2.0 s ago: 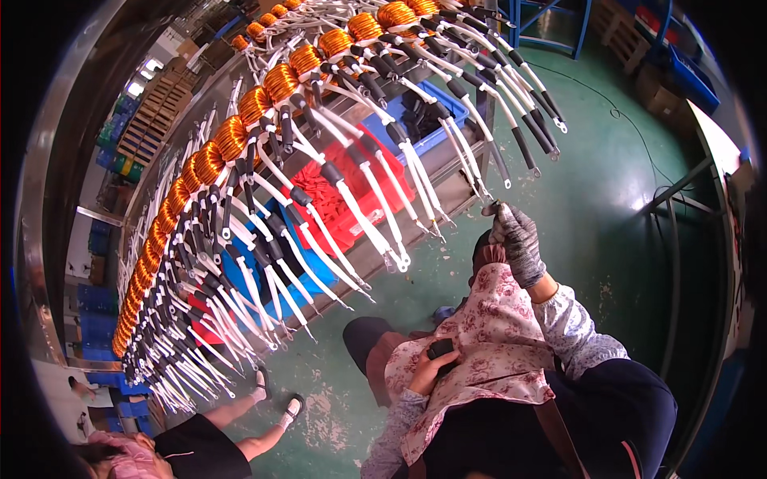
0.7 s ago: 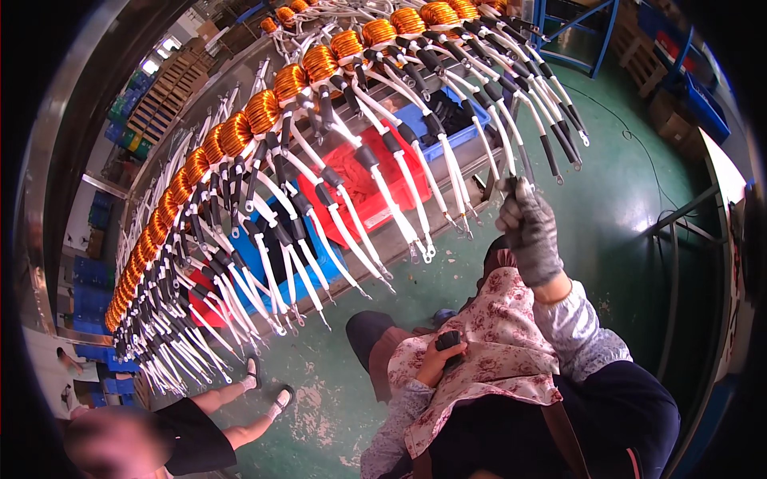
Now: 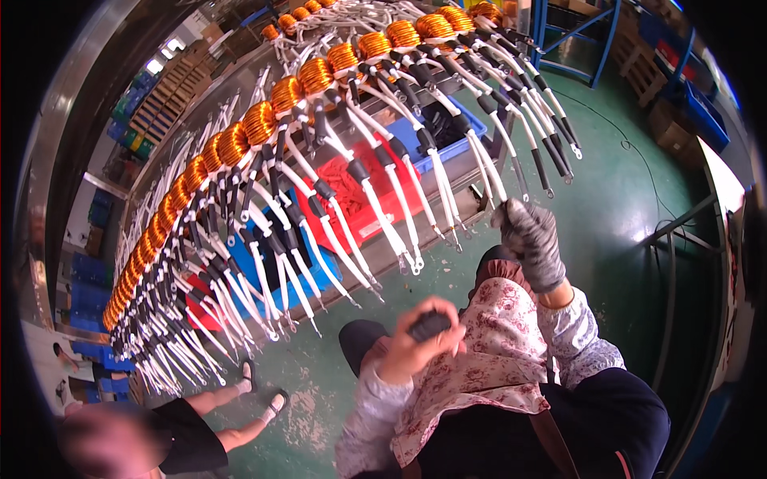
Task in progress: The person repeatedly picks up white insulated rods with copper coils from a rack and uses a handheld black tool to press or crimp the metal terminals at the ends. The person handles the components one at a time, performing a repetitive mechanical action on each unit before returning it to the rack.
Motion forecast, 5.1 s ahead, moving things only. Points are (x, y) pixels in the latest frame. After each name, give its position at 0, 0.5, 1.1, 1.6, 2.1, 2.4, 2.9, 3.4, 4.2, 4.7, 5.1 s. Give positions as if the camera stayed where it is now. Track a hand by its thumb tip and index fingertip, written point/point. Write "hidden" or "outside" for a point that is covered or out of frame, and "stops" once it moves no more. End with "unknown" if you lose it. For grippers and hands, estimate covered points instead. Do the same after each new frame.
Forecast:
bundle of black sleeves: (428, 326) (448, 156) (430, 160) (431, 160) (431, 161) (430, 169) (408, 293) (397, 323) (409, 327) (420, 340) (420, 348)
black sleeve: (499, 214) (495, 209) (508, 188) (492, 199) (475, 199) (486, 190) (500, 190) stops
black sleeve: hidden hidden hidden hidden hidden hidden hidden (418, 307) (491, 230) (477, 202) (479, 198)
left hand: (462, 328)/(456, 320) (473, 158)/(466, 157) (466, 166)/(450, 157) (464, 168)/(451, 159) (460, 170)/(449, 162) (458, 178)/(447, 166) (429, 285)/(418, 243) (411, 314)/(404, 278) (429, 330)/(419, 313) (436, 344)/(429, 329) (436, 350)/(431, 335)
right hand: (517, 199)/(499, 221) (503, 198)/(485, 217) (513, 194)/(502, 213) (496, 190)/(489, 205) (488, 196)/(485, 222) (508, 191)/(499, 207) (451, 286)/(448, 262) (422, 316)/(416, 295) (501, 239)/(489, 231) (490, 221)/(480, 213) (497, 192)/(489, 186)

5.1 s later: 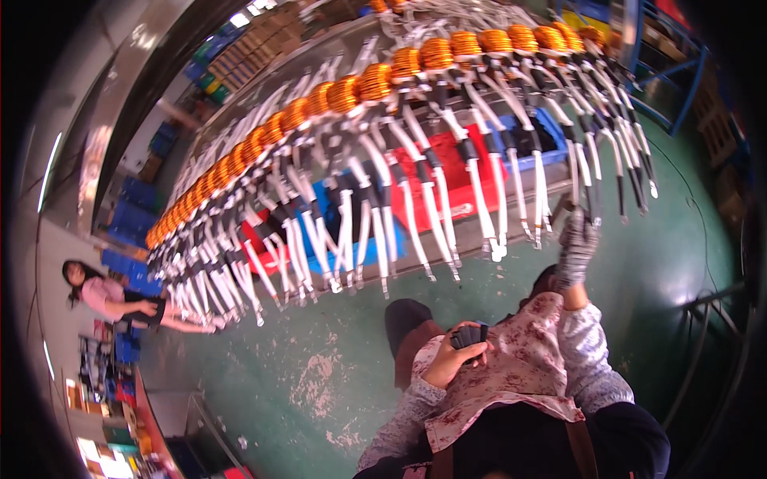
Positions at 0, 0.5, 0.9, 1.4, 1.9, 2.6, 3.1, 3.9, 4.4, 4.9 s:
bundle of black sleeves: (469, 338) (489, 334) (488, 338) (490, 339) (491, 340) (487, 344) (491, 348) (495, 350) (500, 346) (492, 343)
black sleeve: (560, 210) hidden hidden hidden hidden (562, 209) (568, 203) (571, 202) (579, 184) (568, 193)
left hand: (484, 344)/(482, 328) (501, 345)/(500, 329) (500, 347)/(499, 333) (501, 348)/(500, 334) (503, 349)/(502, 336) (500, 355)/(499, 339) (503, 357)/(502, 342) (508, 358)/(508, 345) (514, 355)/(513, 341) (507, 352)/(506, 337)
right hand: (577, 208)/(570, 201) (578, 205)/(578, 191) (579, 189)/(567, 186) (585, 191)/(571, 185) (580, 195)/(568, 186) (570, 204)/(566, 209) (580, 202)/(572, 209) (588, 207)/(588, 217) (586, 186)/(585, 202) (576, 192)/(570, 212)

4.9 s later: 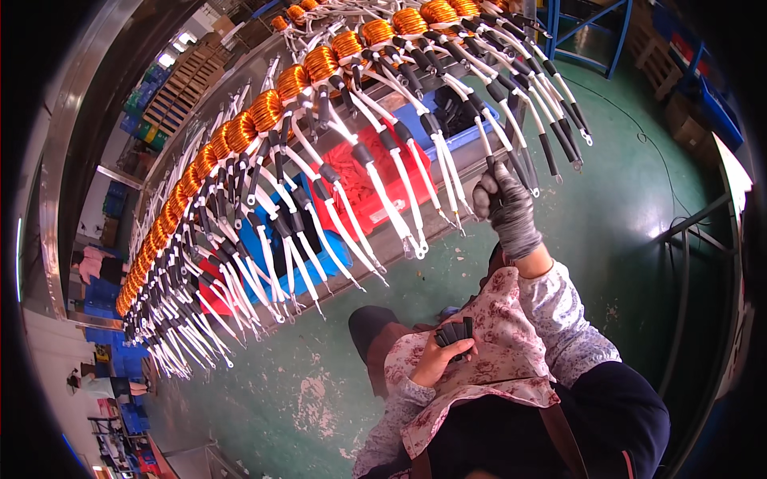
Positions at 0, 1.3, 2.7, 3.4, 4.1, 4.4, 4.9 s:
bundle of black sleeves: (453, 334) (451, 342) (439, 357) (444, 341) (437, 318) (432, 311) (435, 334)
black sleeve: (491, 166) (498, 181) stops
black sleeve: hidden (475, 227) (504, 183) (490, 170) (481, 177) stops
black sleeve: hidden hidden hidden hidden hidden (438, 287) (463, 248)
left hand: (469, 340)/(467, 325) (473, 353)/(465, 332) (454, 366)/(457, 355) (454, 351)/(459, 345) (453, 329)/(456, 320) (452, 315)/(447, 302) (454, 335)/(456, 334)
right hand: (500, 163)/(498, 186) (489, 230)/(473, 233) (496, 184)/(509, 174) (501, 167)/(487, 180) (495, 183)/(477, 197) (454, 296)/(445, 282) (481, 248)/(462, 250)

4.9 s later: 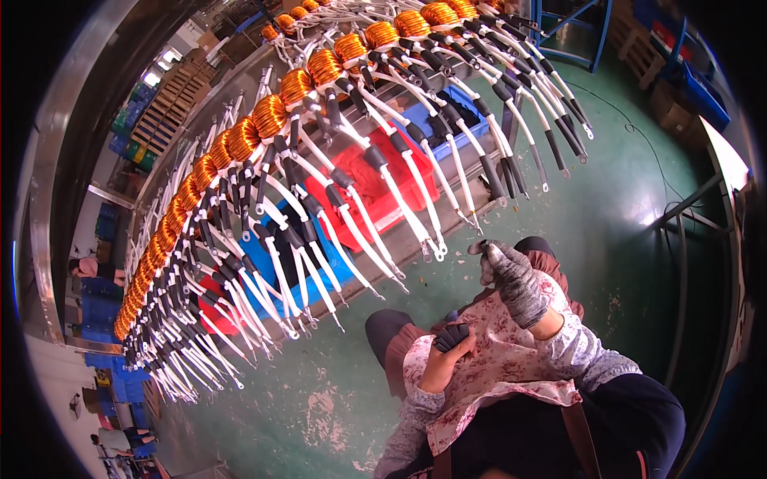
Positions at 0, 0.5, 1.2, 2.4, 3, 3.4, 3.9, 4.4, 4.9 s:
bundle of black sleeves: (451, 338) (470, 332) (471, 336) (437, 306) (437, 331) (381, 200) (406, 148) (412, 166) (408, 163)
black sleeve: (477, 248) (464, 209) (469, 203) stops
black sleeve: hidden hidden hidden (449, 285) (469, 235) (461, 243) (483, 229) (468, 196) (470, 194)
left hand: (470, 337)/(472, 335) (490, 335)/(483, 329) (487, 340)/(482, 331) (461, 305)/(462, 297) (458, 328)/(458, 324) (410, 194)/(407, 186) (439, 149)/(431, 145) (443, 167)/(432, 160) (442, 164)/(435, 158)
right hand: (493, 246)/(474, 250) (499, 223)/(477, 224) (512, 191)/(493, 194) (468, 288)/(455, 281) (481, 236)/(466, 240) (469, 239)/(445, 250) (494, 228)/(469, 234) (470, 193)/(461, 205) (473, 189)/(459, 216)

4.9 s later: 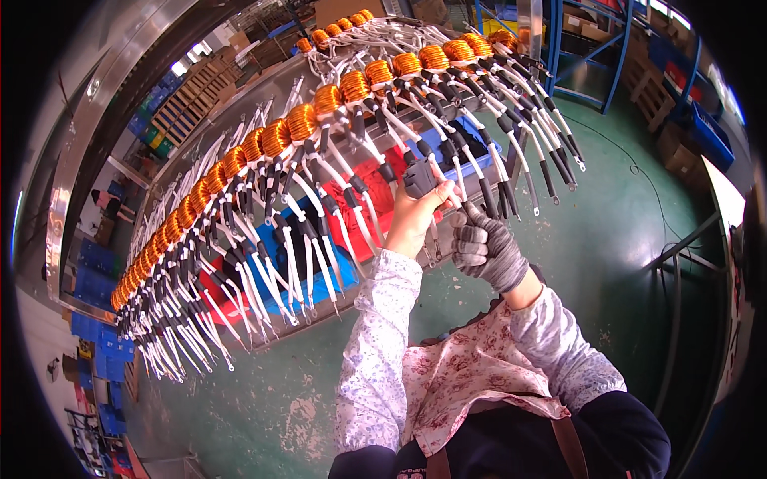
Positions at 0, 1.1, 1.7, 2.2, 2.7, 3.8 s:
bundle of black sleeves: (419, 180) (431, 276) (404, 213) (414, 202) (414, 202) (403, 263)
black sleeve: (470, 211) (454, 221) stops
black sleeve: hidden (453, 259) (454, 262) (468, 246) (452, 228) (443, 229)
left hand: (448, 183)/(442, 177) (456, 278)/(450, 271) (429, 215)/(428, 213) (444, 205)/(444, 203) (448, 205)/(444, 204) (430, 262)/(425, 255)
right hand: (472, 206)/(458, 228) (461, 272)/(450, 259) (458, 272)/(455, 265) (463, 256)/(461, 246) (464, 223)/(459, 236) (458, 264)/(453, 275)

